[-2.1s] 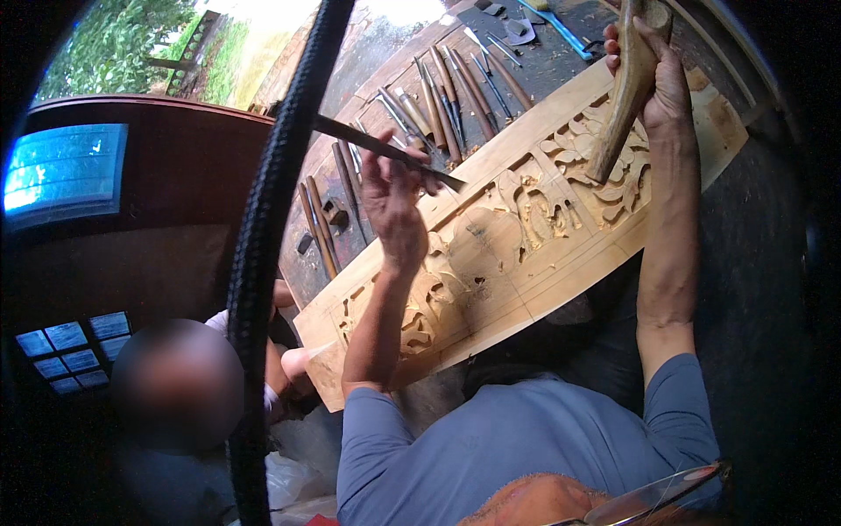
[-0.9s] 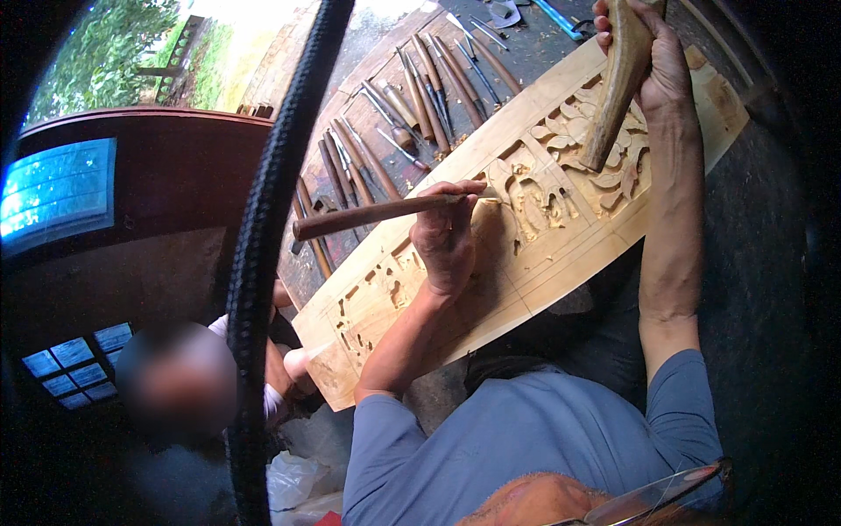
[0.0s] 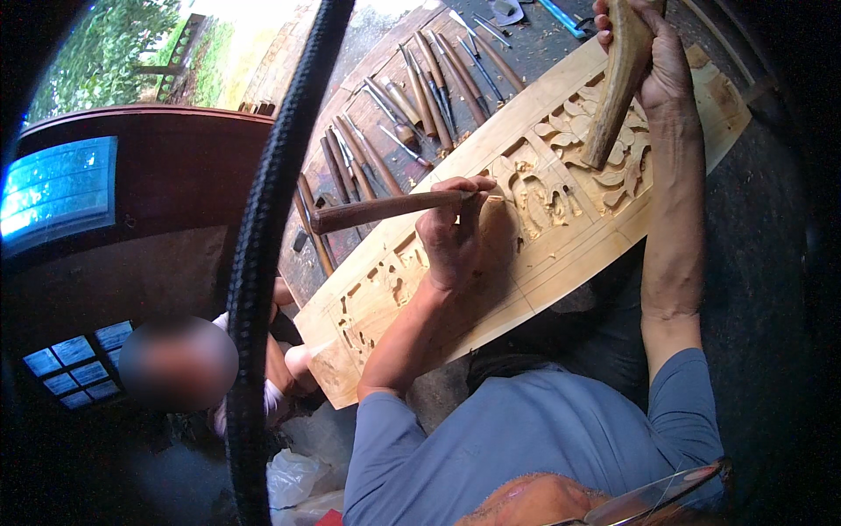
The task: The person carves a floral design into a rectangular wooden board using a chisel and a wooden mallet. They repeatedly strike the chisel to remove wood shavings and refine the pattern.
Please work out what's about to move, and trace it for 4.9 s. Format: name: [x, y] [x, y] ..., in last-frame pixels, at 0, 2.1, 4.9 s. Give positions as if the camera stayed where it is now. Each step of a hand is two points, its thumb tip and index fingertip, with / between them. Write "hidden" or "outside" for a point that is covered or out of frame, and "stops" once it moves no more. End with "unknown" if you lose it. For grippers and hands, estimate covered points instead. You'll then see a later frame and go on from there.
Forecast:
long wooden-handled chisel: [401, 205] [389, 186] [460, 113]
left hand: [481, 194]/[474, 185] [448, 180]/[445, 171] [491, 170]/[475, 160]

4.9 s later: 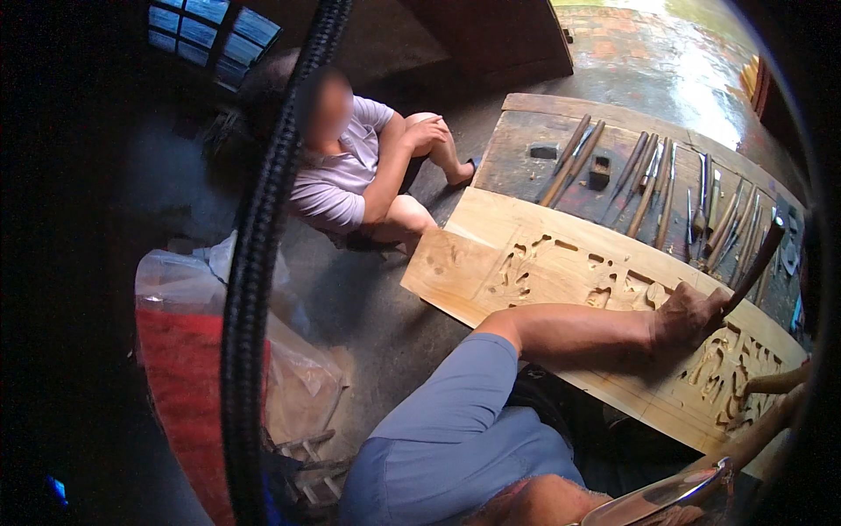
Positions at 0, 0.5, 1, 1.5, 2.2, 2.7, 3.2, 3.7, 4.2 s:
long wooden-handled chisel: [749, 276] [705, 231] [687, 261] [683, 278] [689, 277] [710, 285] [740, 287] [744, 312] [685, 272]
left hand: [719, 318]/[724, 304] [717, 299]/[718, 289] [707, 313]/[710, 306] [707, 321]/[711, 315] [705, 323]/[710, 321] [714, 330]/[718, 326] [718, 328]/[724, 324] [717, 338]/[717, 333] [707, 315]/[715, 310]

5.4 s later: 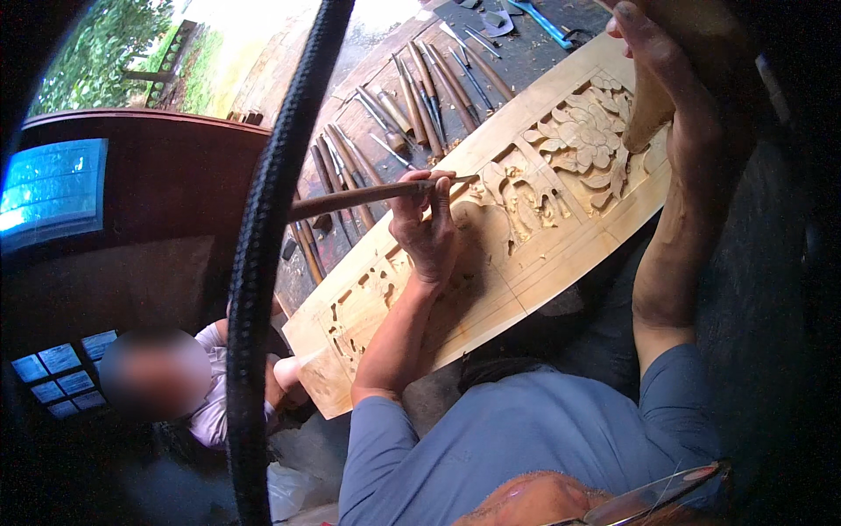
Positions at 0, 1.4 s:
wooden mallet: [668, 66] [648, 74]
left hand: [445, 182]/[429, 173] [462, 183]/[450, 179]
right hand: [659, 29]/[667, 4] [634, 40]/[645, 9]

